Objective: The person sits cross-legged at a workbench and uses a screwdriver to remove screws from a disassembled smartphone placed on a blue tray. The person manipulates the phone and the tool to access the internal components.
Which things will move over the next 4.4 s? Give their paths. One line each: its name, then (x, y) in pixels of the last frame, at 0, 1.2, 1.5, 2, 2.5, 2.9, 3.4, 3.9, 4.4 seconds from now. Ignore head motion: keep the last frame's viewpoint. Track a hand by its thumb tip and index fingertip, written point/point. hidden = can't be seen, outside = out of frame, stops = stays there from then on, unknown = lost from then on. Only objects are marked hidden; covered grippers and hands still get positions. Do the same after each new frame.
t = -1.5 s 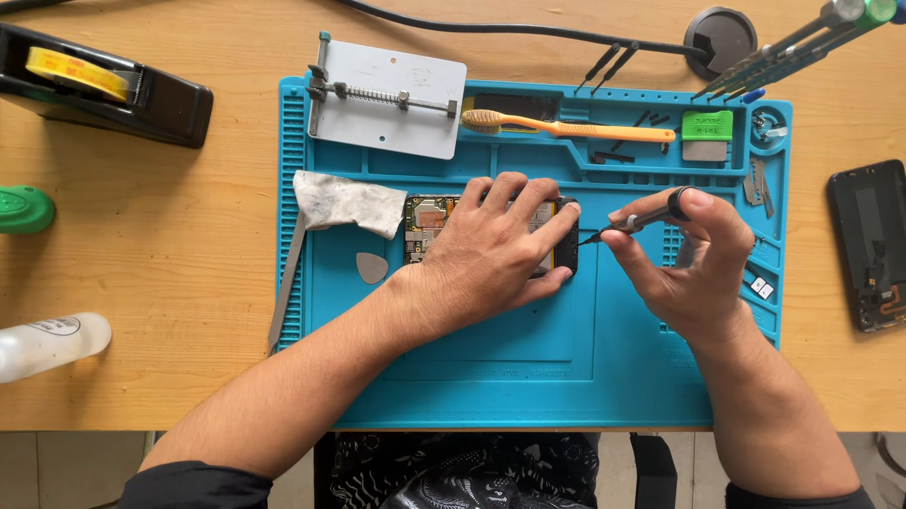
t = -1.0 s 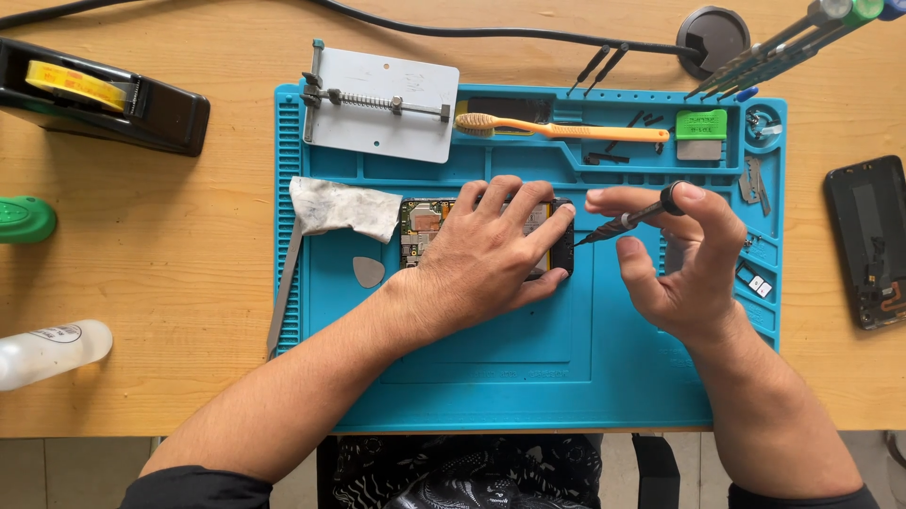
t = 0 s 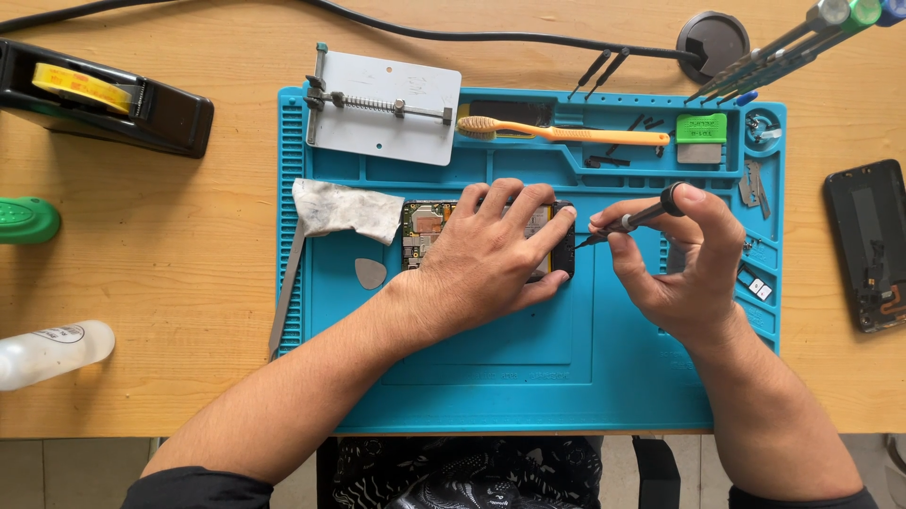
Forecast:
right hand: (615, 234)/(674, 201) (633, 237)/(675, 206) (627, 235)/(675, 202) (623, 234)/(673, 202) (618, 233)/(674, 200) (600, 252)/(678, 203) (622, 230)/(673, 190) (618, 230)/(674, 189) (609, 233)/(676, 193)

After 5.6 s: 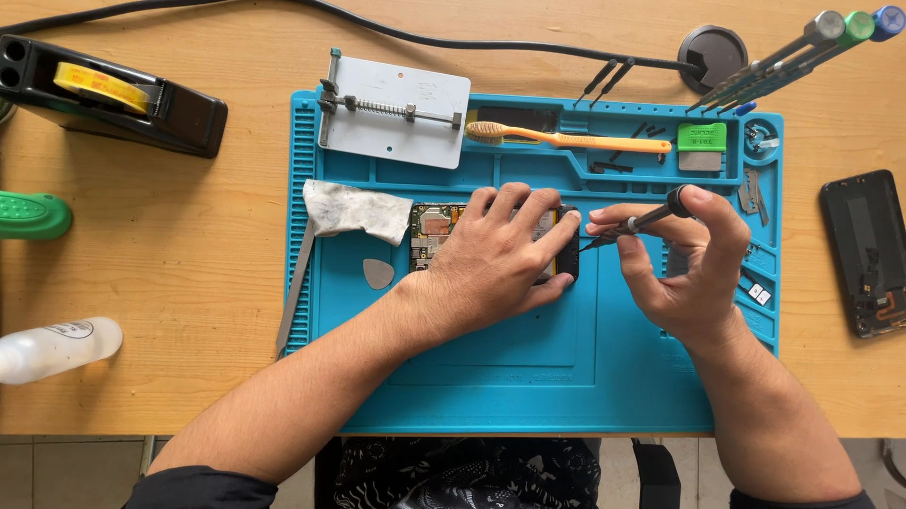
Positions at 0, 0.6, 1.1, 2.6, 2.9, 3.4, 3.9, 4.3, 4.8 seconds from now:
black precision screwdriver: (640, 222) (640, 222) (642, 222) (634, 220) (633, 220) (631, 220) (691, 235) (662, 197) (688, 249)
left hand: (567, 279)/(571, 216) (567, 279)/(571, 216) (568, 277)/(570, 217) (568, 276)/(569, 217) (567, 276)/(568, 218) (567, 281)/(572, 217) (547, 287)/(555, 274) (542, 299)/(525, 318) (551, 258)/(533, 258)
right hand: (624, 236)/(680, 205) (621, 237)/(680, 203) (603, 252)/(686, 207) (607, 240)/(671, 193) (604, 238)/(666, 194) (601, 237)/(662, 194) (647, 231)/(735, 227) (637, 208)/(703, 163) (654, 248)/(788, 238)

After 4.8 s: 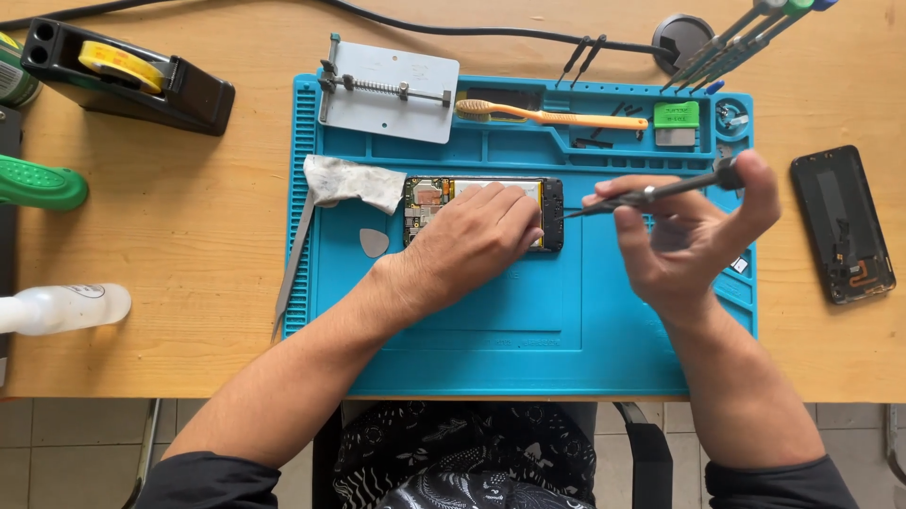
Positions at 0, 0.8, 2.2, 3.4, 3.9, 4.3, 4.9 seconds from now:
black precision screwdriver: (654, 192) (631, 198) (624, 178) (629, 192) (633, 183) (641, 191) (644, 181)
left hand: (537, 225)/(520, 225) (543, 228)/(521, 230) (518, 204)/(516, 199) (532, 214)/(522, 217) (534, 215)/(529, 215) (536, 212)/(533, 212) (542, 222)/(541, 197)
right hand: (627, 200)/(735, 166) (596, 212)/(690, 168) (599, 189)/(682, 155) (601, 205)/(700, 169) (608, 199)/(707, 152) (613, 203)/(719, 171) (614, 196)/(716, 159)

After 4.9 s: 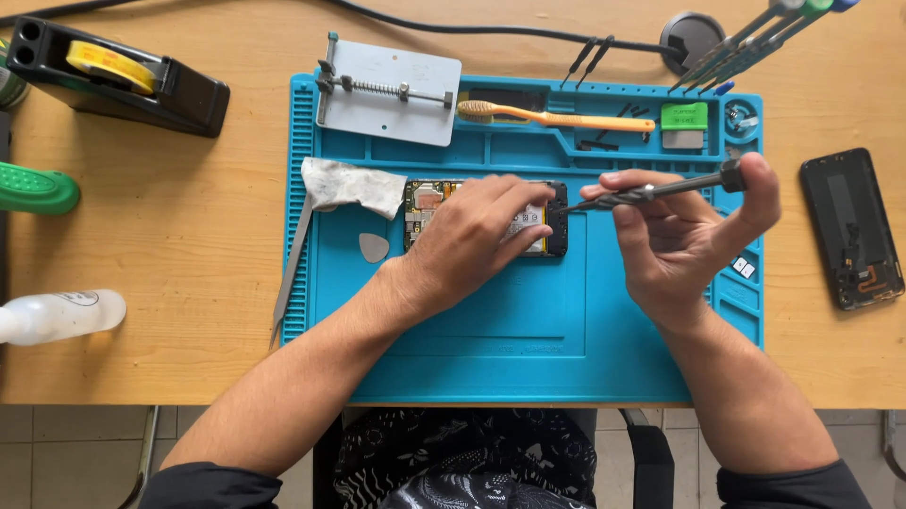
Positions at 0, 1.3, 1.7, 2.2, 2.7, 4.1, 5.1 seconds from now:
black precision screwdriver: (653, 192) (637, 192) (634, 198) (627, 215) (640, 182) (602, 175) (567, 175)
left hand: (546, 230)/(545, 204) (547, 234)/(537, 225) (542, 226)/(534, 226) (531, 214)/(534, 220) (546, 236)/(541, 195) (545, 279)/(557, 204) (540, 283)/(551, 210)
right hand: (621, 205)/(729, 173) (614, 206)/(715, 162) (608, 213)/(702, 173) (599, 225)/(690, 206) (619, 191)/(697, 165) (588, 189)/(633, 130) (572, 194)/(579, 123)

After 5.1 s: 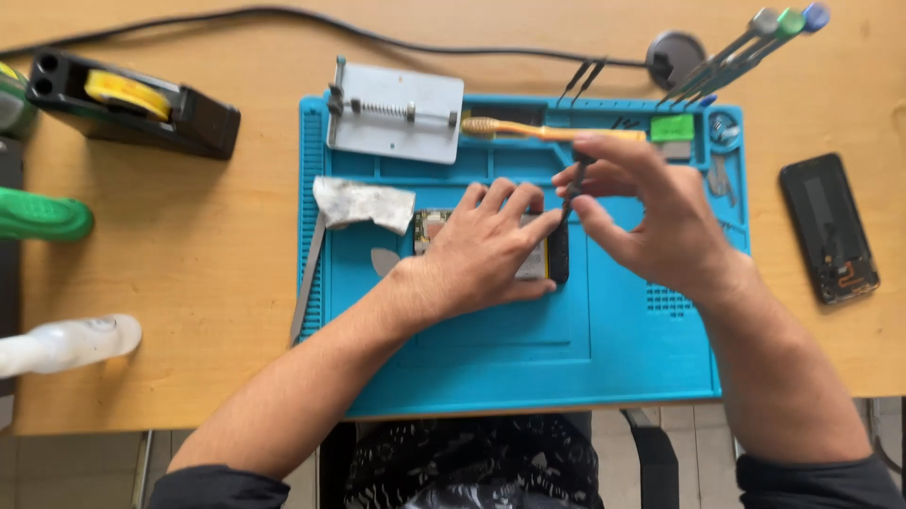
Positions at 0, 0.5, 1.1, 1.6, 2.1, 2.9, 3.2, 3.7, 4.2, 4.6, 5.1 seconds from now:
black precision screwdriver: (575, 185) (592, 193) (603, 192) stops
right hand: (579, 202)/(586, 137) (581, 213)/(612, 151) (588, 217)/(623, 147) (586, 218)/(620, 155) (586, 218)/(624, 157) (590, 219)/(620, 149) stops

